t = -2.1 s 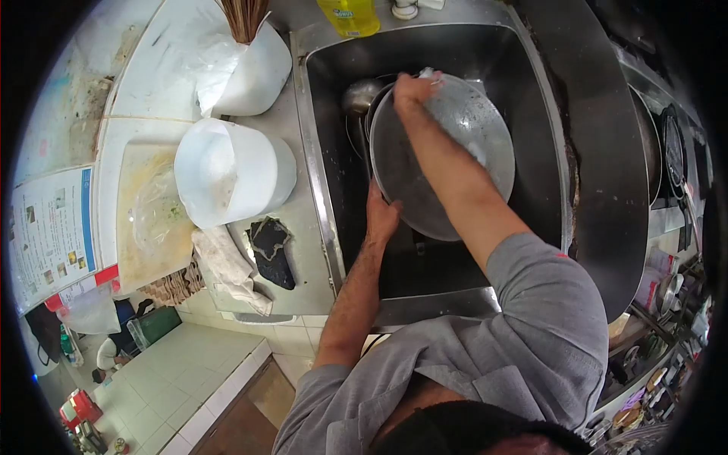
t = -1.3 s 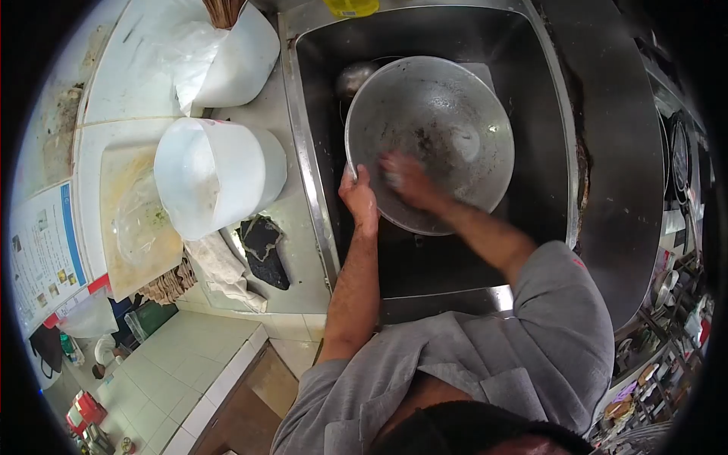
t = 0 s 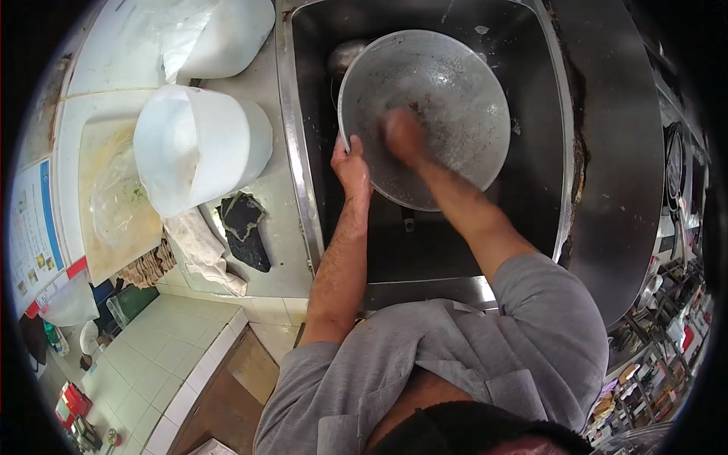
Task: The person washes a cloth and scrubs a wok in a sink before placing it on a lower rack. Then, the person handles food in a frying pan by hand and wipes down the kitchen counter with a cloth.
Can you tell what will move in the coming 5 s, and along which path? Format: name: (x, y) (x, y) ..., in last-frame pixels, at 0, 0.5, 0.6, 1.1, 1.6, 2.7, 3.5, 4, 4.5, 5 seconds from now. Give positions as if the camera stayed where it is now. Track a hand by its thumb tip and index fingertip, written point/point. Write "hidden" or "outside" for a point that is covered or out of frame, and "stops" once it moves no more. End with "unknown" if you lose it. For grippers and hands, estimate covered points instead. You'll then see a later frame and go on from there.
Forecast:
large metal wok: (424, 121) (421, 122) (422, 122) (421, 121) (420, 121) (426, 121) (423, 121) (423, 118) (432, 135) (415, 124)
grey mesh scrubbing cloth: (389, 123) (394, 154) (369, 109) (457, 121) (385, 160) (370, 112) (427, 37) (434, 31) (469, 57) (453, 84)
left hand: (356, 135)/(354, 125) (349, 134)/(346, 125) (353, 135)/(353, 126) (355, 133)/(348, 121) (352, 135)/(341, 122) (361, 136)/(354, 123) (362, 145)/(351, 119) (368, 142)/(352, 113) (367, 138)/(358, 113) (346, 132)/(333, 112)
right hand: (389, 122)/(391, 118) (390, 148)/(391, 143) (366, 106)/(370, 103) (459, 139)/(460, 133) (383, 158)/(385, 153) (364, 109)/(371, 103) (421, 27)/(428, 32) (431, 16)/(436, 21) (464, 49)/(469, 58) (452, 89)/(444, 68)

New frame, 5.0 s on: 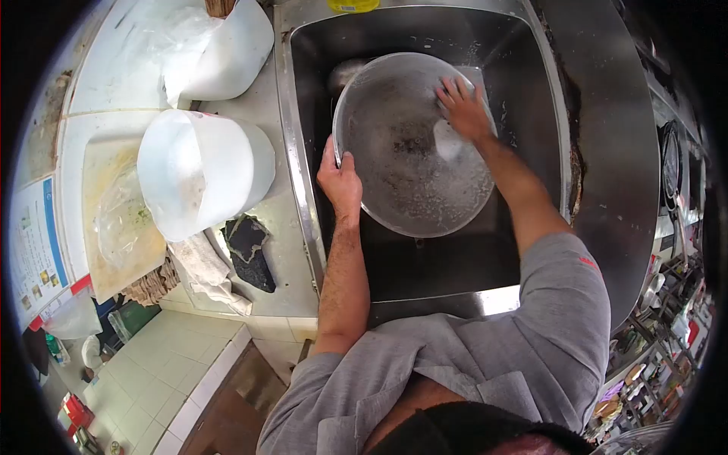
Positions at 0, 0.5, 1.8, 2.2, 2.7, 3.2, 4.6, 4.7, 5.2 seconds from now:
large metal wok: (414, 144) (421, 145) (429, 150) (432, 151) (430, 149) (434, 146) (455, 139) (466, 144) (475, 155)
grey mesh scrubbing cloth: (450, 100) (418, 83) (413, 161) (176, 146) (192, 170) stops
left hand: (347, 154)/(334, 134) (356, 149)/(349, 136) (356, 152)/(344, 144) (359, 155)/(350, 146) (356, 155)/(347, 148) (360, 154)/(350, 149) (465, 44)/(464, 36) (466, 34)/(467, 31) (407, 121)/(382, 116)
right hand: (449, 106)/(441, 85) (411, 94)/(406, 70) (410, 152)/(390, 135) (122, 164)/(121, 125) outside outside (508, 181)/(506, 174) (519, 184)/(518, 181) (533, 189)/(534, 175)

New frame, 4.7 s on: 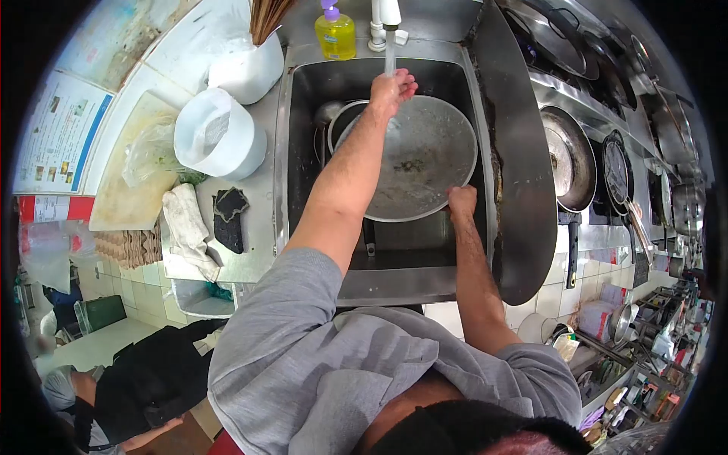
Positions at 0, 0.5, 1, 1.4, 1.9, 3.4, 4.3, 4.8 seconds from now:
large metal wok: (408, 158) (413, 163) (372, 162) (379, 122) (420, 134) (433, 141) (431, 164) (384, 135)
left hand: (403, 73)/(407, 72) (364, 139)/(347, 137) (308, 163)/(305, 165) (316, 167)/(312, 157) (358, 178)/(359, 170) (387, 75)/(376, 75) (417, 90)/(409, 75) (362, 89)/(354, 85)
right hand: (452, 188)/(453, 188) (461, 188)/(464, 179) (433, 203)/(432, 194) (442, 170)/(453, 147) (486, 145)/(493, 122) (497, 161)/(501, 164) (479, 135)/(487, 143) (403, 76)/(405, 71)

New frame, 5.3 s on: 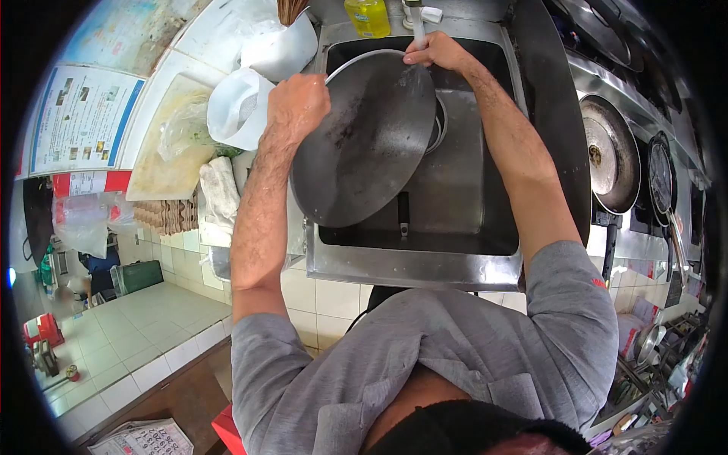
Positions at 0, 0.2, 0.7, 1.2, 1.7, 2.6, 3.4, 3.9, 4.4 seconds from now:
large metal wok: (364, 138) (359, 143) (340, 140) (342, 155) (330, 292) (562, 451) (572, 382) (601, 355) (621, 320)
left hand: (326, 88)/(317, 89) (310, 103)/(302, 103) (260, 155)/(254, 149) (263, 167)/(256, 160) (288, 295)/(280, 289) (453, 365)/(460, 351) (609, 343)/(617, 334) (615, 311)/(617, 302) (597, 275)/(595, 267)
right hand: (405, 59)/(407, 56) (395, 41)/(394, 40) (430, 11)/(438, 7) (456, 63)/(451, 83) (389, 264)/(375, 239) outside (576, 394)/(580, 391) (604, 363)/(606, 361) (618, 325)/(619, 320)

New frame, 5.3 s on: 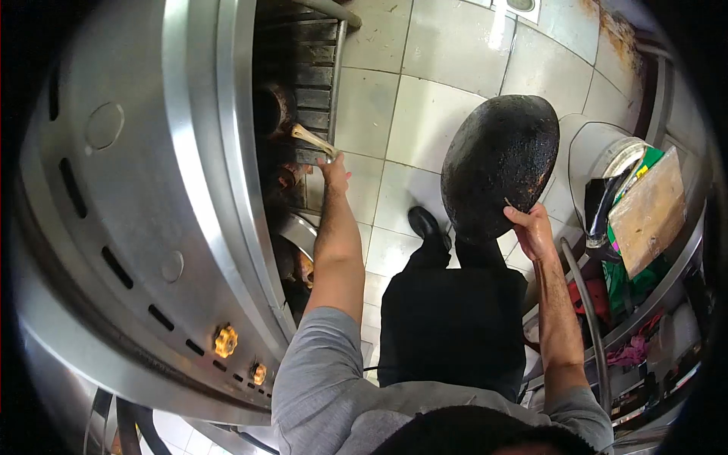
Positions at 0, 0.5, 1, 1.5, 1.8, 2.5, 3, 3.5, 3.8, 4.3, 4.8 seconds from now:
large metal wok: (500, 165) (450, 126) (326, 110) hidden hidden hidden hidden hidden hidden hidden hidden
small dark pot with wooden handle: (274, 111) (262, 109) (278, 184) (284, 164) (288, 139) hidden hidden hidden hidden hidden hidden
left hand: (342, 152)/(320, 158) (306, 120)/(308, 132) (298, 181)/(297, 190) (300, 162)/(298, 168) (290, 154)/(278, 156) (528, 300)/(520, 245) outside unknown
right hand: (508, 208)/(504, 193) (470, 184)/(463, 162) (371, 127)/(373, 114) (372, 150)/(370, 136) (507, 215)/(507, 202) (567, 342)/(564, 334) (644, 351)/(645, 339) unknown

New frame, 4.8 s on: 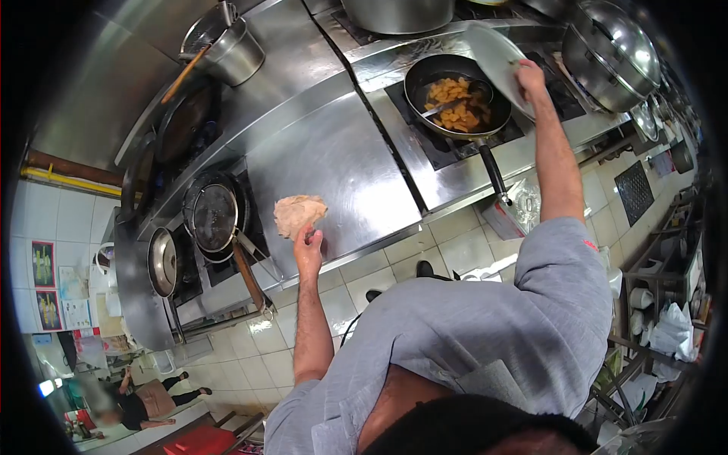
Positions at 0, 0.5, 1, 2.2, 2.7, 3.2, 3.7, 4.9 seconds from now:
round aluminium lid: (503, 68) (491, 90) (462, 90) (463, 78) (471, 86) (353, 197) (304, 217) (304, 217)
black frying pan with food: (457, 97) (457, 97) (457, 97) (442, 113) (344, 167) (212, 297) (202, 382) (165, 396)
metal serving spoon: (447, 107) (447, 107) hidden (407, 115) (282, 239) (188, 414) (203, 415) (120, 354)
left hand: (320, 233)/(311, 224) (395, 205)/(392, 193) (335, 255)/(334, 251) (456, 184)/(446, 181) (353, 293)/(345, 287) (262, 408)/(256, 402) (253, 444)/(249, 441) (187, 429)/(186, 429)
right hand: (517, 72)/(518, 59) (498, 86)/(494, 72) (503, 105)/(516, 98) (468, 76)/(464, 68) (482, 82)/(478, 74) (349, 174)/(349, 163) (206, 400)/(200, 388) (115, 358)/(117, 354)

